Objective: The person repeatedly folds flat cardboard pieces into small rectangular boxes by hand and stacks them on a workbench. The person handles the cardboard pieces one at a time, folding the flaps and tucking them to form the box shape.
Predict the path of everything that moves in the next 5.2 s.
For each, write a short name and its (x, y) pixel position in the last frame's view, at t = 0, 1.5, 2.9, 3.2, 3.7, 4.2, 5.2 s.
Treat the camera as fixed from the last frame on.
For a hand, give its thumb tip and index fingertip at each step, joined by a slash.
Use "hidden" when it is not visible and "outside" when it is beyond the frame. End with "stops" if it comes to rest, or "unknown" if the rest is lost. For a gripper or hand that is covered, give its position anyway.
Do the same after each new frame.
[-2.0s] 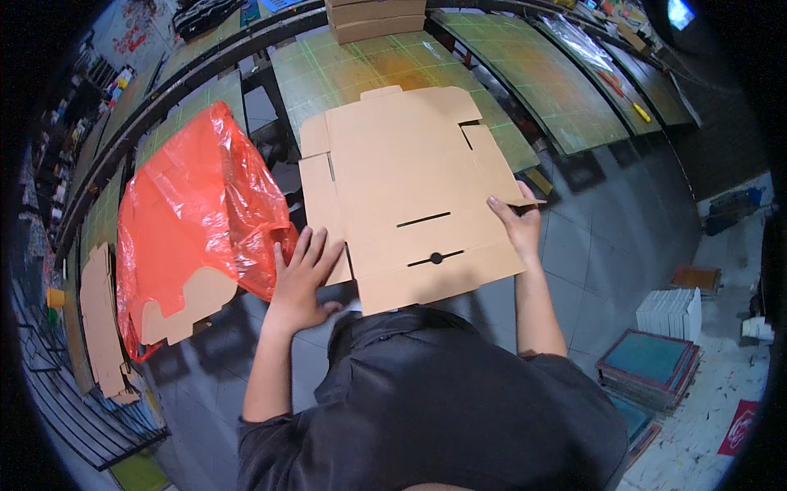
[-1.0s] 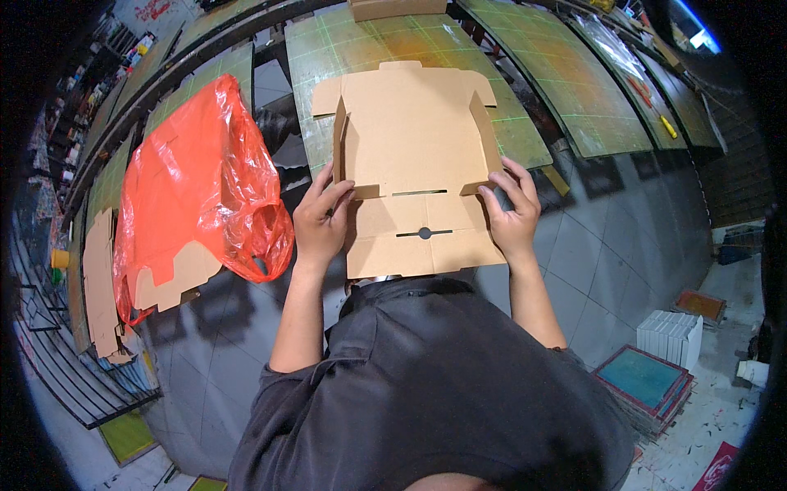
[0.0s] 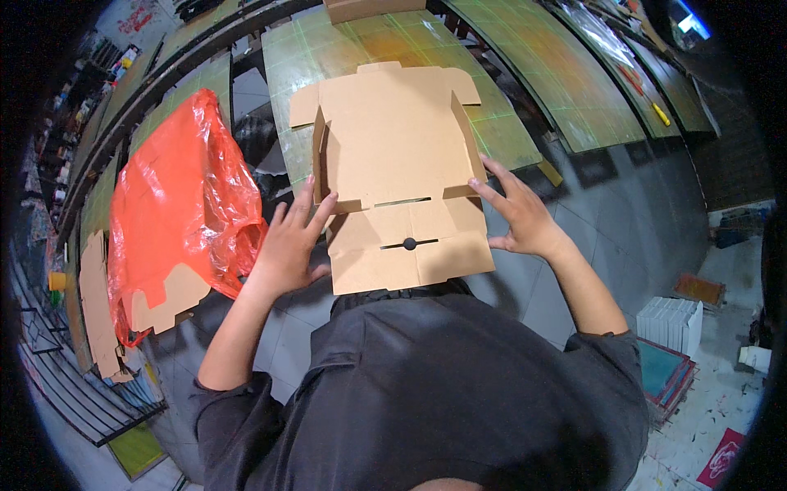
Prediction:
brown cardboard mailer box: (400, 178) (395, 154) (398, 147) (401, 173) (399, 140) (395, 148) (387, 151)
left hand: (322, 258)/(332, 195) (376, 239)/(392, 223) (306, 158)/(314, 143) (248, 159)/(303, 143) (296, 139)/(303, 120) (277, 126)/(310, 118) (369, 188)/(338, 160)
right hand: (490, 235)/(470, 184) (454, 219)/(431, 211) (480, 134)/(470, 129) (527, 123)/(484, 104) (518, 108)/(469, 96) (483, 124)/(464, 104) (424, 180)/(442, 142)

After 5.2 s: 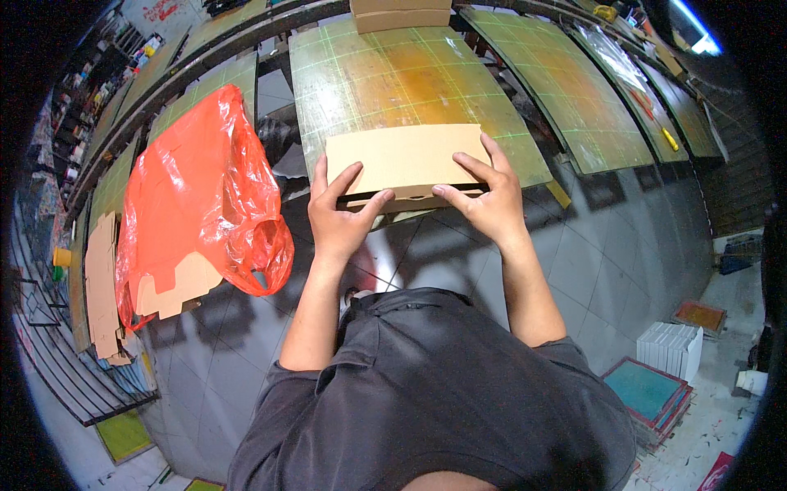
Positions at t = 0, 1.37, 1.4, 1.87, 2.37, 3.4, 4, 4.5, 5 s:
brown cardboard mailer box: (406, 162) outside outside outside outside outside hidden hidden hidden
brown cardboard mailer box: (101, 285) (101, 285) (101, 285) (101, 285) (101, 285) (78, 303) (52, 159) (405, 141) (412, 159)

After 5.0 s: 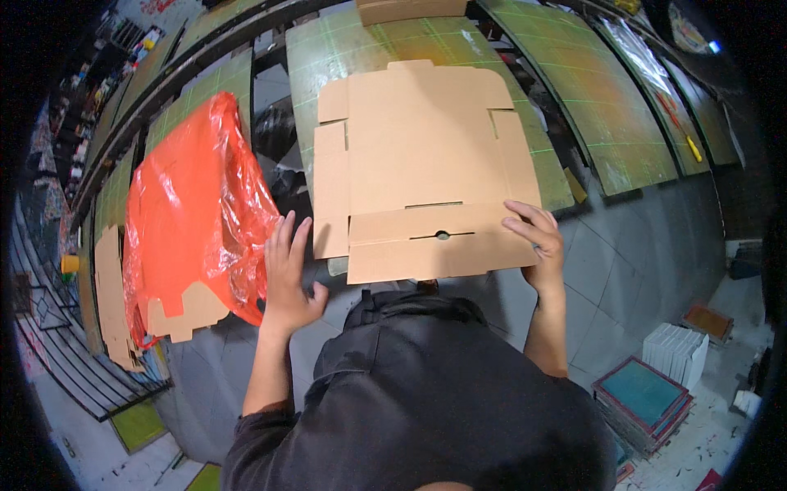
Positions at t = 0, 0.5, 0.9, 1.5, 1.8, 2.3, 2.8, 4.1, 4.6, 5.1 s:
brown cardboard mailer box: (424, 172) (426, 167) (433, 172) (430, 175) (426, 173) (424, 173) (425, 175) (420, 131) (415, 123) (413, 123)
left hand: (320, 275)/(316, 223) (328, 223)/(321, 210) (354, 208)/(353, 196) (360, 208)/(359, 196) (356, 210)/(357, 196) (355, 211)/(360, 196) (346, 265)/(368, 193) (377, 195)/(370, 170) (375, 195)/(363, 156) (401, 199)/(396, 169)
right hand: (507, 235)/(504, 221) (508, 235)/(502, 220) (510, 243)/(510, 216) (534, 240)/(531, 217) (526, 203)/(539, 181) (489, 195)/(500, 175) (523, 237)/(503, 174) (484, 189)/(493, 163) (434, 186)/(420, 162) (444, 184)/(430, 174)

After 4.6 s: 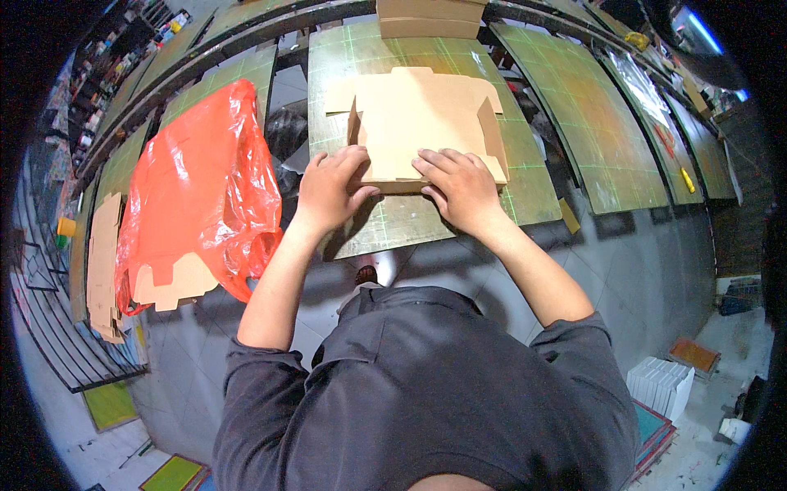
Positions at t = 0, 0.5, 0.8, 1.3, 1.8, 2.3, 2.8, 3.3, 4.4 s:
brown cardboard mailer box: (418, 133) (416, 133) (419, 157) (422, 177) (419, 187) (427, 197) (428, 184) (427, 171) (424, 188)
left hand: (373, 192)/(367, 154) (397, 199)/(395, 170) (386, 229)/(392, 216) (343, 169)/(345, 173) (339, 176)/(343, 169) (294, 171)/(322, 151) (326, 176)/(335, 158) (330, 151)/(337, 141) (397, 228)/(367, 191)
right hand: (430, 190)/(419, 164) (439, 190)/(427, 179) (440, 225)/(432, 213) (487, 161)/(488, 155) (486, 165)/(480, 161) (552, 162)/(511, 148) (525, 163)/(505, 144) (512, 158)/(501, 139) (462, 226)/(485, 184)

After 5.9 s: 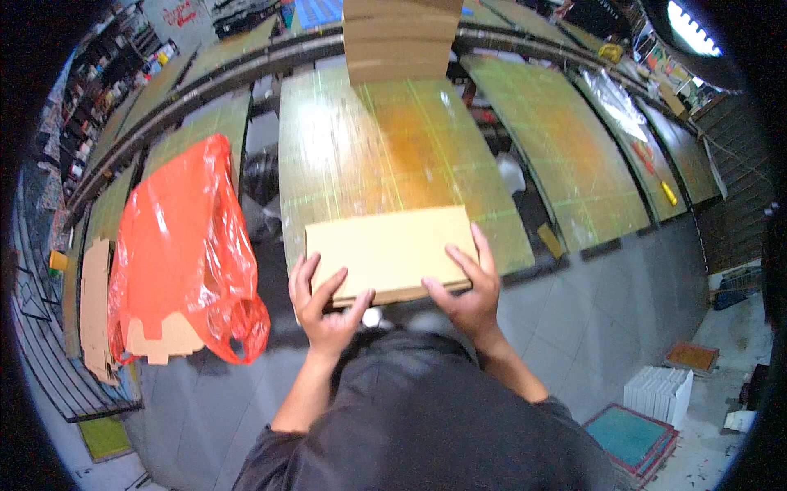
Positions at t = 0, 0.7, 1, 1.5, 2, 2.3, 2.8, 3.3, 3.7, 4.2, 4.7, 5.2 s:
brown cardboard mailer box: (391, 254) (386, 252) (387, 254) (384, 254) (381, 255) (391, 254) (389, 243) (402, 82) stops
left hand: (365, 293)/(344, 273) (372, 300)/(345, 274) (374, 302)/(352, 282) (374, 301)/(374, 287) outside unknown
right hand: (429, 282)/(450, 249) (420, 292)/(437, 260) (420, 294)/(433, 271) (420, 295)/(423, 282) (426, 289)/(431, 277) (427, 291)/(434, 279) (435, 284)/(454, 252) (444, 112)/(449, 86) (438, 110)/(441, 84) (459, 47)/(471, 44) (443, 22)/(447, 20) (436, 24)/(452, 15)

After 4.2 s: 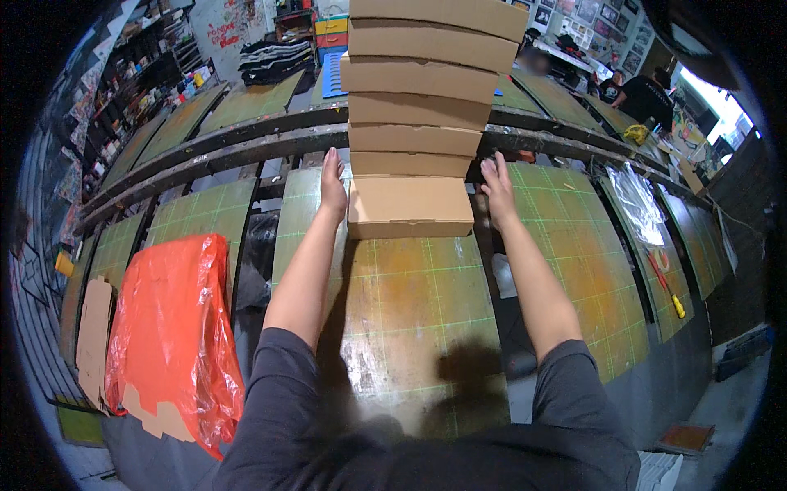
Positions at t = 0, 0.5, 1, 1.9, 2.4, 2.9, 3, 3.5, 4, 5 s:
brown cardboard mailer box: (438, 14) (438, 14) (438, 14) (438, 14) (438, 14) (438, 14) (438, 14) (438, 14) (436, 5) (424, 189)
left hand: (327, 151)/(331, 148) (339, 120)/(349, 109) (352, 114)/(347, 107) (355, 107)/(319, 88) (360, 89)/(360, 70) (362, 69)/(339, 59) (368, 51)/(340, 43) (364, 43)/(351, 28) (370, 17)/(350, 5) (354, 220)/(338, 199)
right hand: (481, 164)/(496, 153) (467, 133)/(473, 123) (459, 134)/(479, 118) (467, 118)/(500, 101) (469, 93)/(479, 73) (480, 79)/(491, 65) (491, 65)/(505, 55) (486, 58)/(496, 42) (485, 39)/(498, 22) (477, 230)/(499, 199)

